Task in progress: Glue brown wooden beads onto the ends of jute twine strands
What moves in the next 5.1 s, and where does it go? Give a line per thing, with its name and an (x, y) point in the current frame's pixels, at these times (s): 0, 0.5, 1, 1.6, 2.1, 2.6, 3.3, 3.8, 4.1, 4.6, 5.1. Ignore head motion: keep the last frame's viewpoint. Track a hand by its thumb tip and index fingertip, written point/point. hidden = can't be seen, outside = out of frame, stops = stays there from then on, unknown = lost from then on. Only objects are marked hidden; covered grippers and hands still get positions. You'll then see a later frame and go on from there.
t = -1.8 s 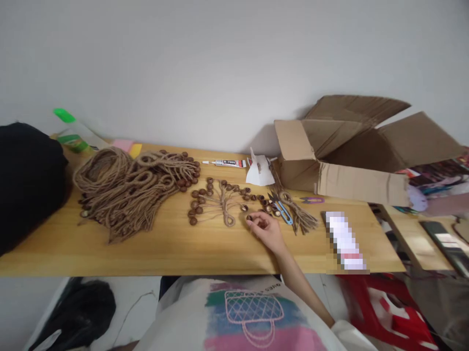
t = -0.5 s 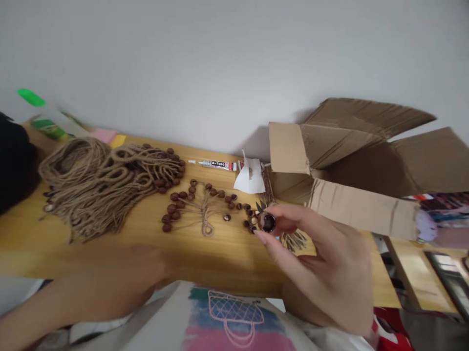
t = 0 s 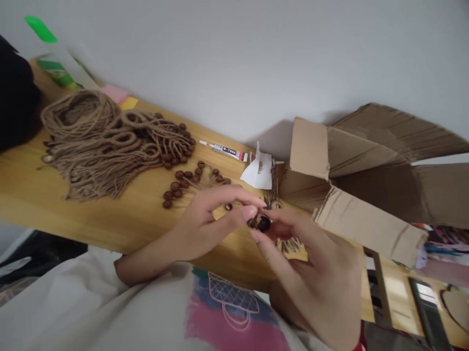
dark hollow bead shell half: (263, 223) (252, 220) (253, 221) (255, 224) (252, 251) (259, 252) (271, 234) (272, 240) (273, 242) (276, 227) (213, 236)
left hand: (255, 209)/(265, 208) (254, 210)/(256, 206) (255, 209)/(258, 199) (257, 209)/(259, 201) (258, 235)/(269, 218) (262, 232)/(276, 208) (253, 230)/(270, 195) (277, 248)/(280, 238) (277, 249)/(279, 238) (267, 239)/(280, 212) (161, 159)/(155, 162)
right hand: (257, 232)/(265, 218) (247, 228)/(255, 214) (250, 229)/(256, 215) (255, 227)/(259, 220) (257, 276)/(246, 243) (272, 263)/(254, 246) (283, 238)/(262, 228) (282, 241)/(261, 233) (284, 243)/(248, 234) (284, 224)/(251, 224) (204, 235)/(192, 243)

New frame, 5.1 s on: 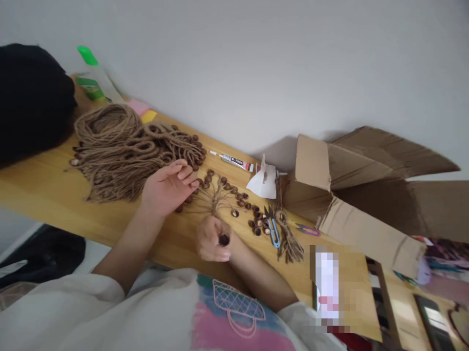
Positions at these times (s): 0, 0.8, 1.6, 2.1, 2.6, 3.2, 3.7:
dark hollow bead shell half: (224, 240) (204, 241) (182, 228) (182, 228) (180, 229) stops
left hand: (185, 166)/(180, 168) (218, 203)/(223, 203) (222, 200)/(223, 201) stops
right hand: (219, 237)/(203, 246) (215, 234)/(187, 245) (180, 227)/(187, 232) (181, 230)/(188, 233) (181, 230)/(182, 231) (178, 233)/(175, 230) (179, 234)/(176, 231)

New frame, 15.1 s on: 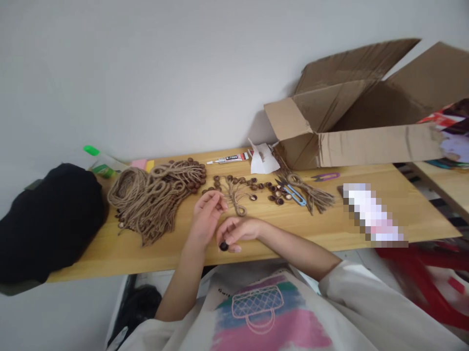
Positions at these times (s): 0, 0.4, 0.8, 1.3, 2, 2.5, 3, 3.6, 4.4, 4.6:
dark hollow bead shell half: (224, 246) (250, 251) (267, 199) (255, 202) (258, 202) (266, 196) (270, 194) (268, 198) (263, 198) (264, 198)
left hand: (222, 195)/(221, 197) (241, 203)/(239, 206) (250, 201)/(247, 198) (251, 196)/(247, 192) (247, 202)/(250, 195) (257, 205)/(259, 197) (262, 203)/(261, 194) (250, 198)/(254, 192) stops
right hand: (231, 246)/(220, 249) (258, 252)/(242, 251) (266, 203)/(267, 198) (257, 206)/(255, 202) (257, 207)/(257, 202) (267, 200)/(267, 196) (270, 198)/(270, 195) (267, 202)/(268, 195) (262, 203)/(264, 195) (261, 202)/(264, 195)

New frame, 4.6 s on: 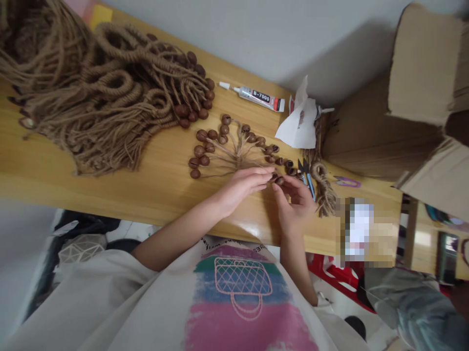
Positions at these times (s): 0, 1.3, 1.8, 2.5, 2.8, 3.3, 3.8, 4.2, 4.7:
left hand: (271, 176)/(278, 172) (272, 177)/(278, 173) (274, 180)/(276, 172) (268, 174)/(278, 176) stops

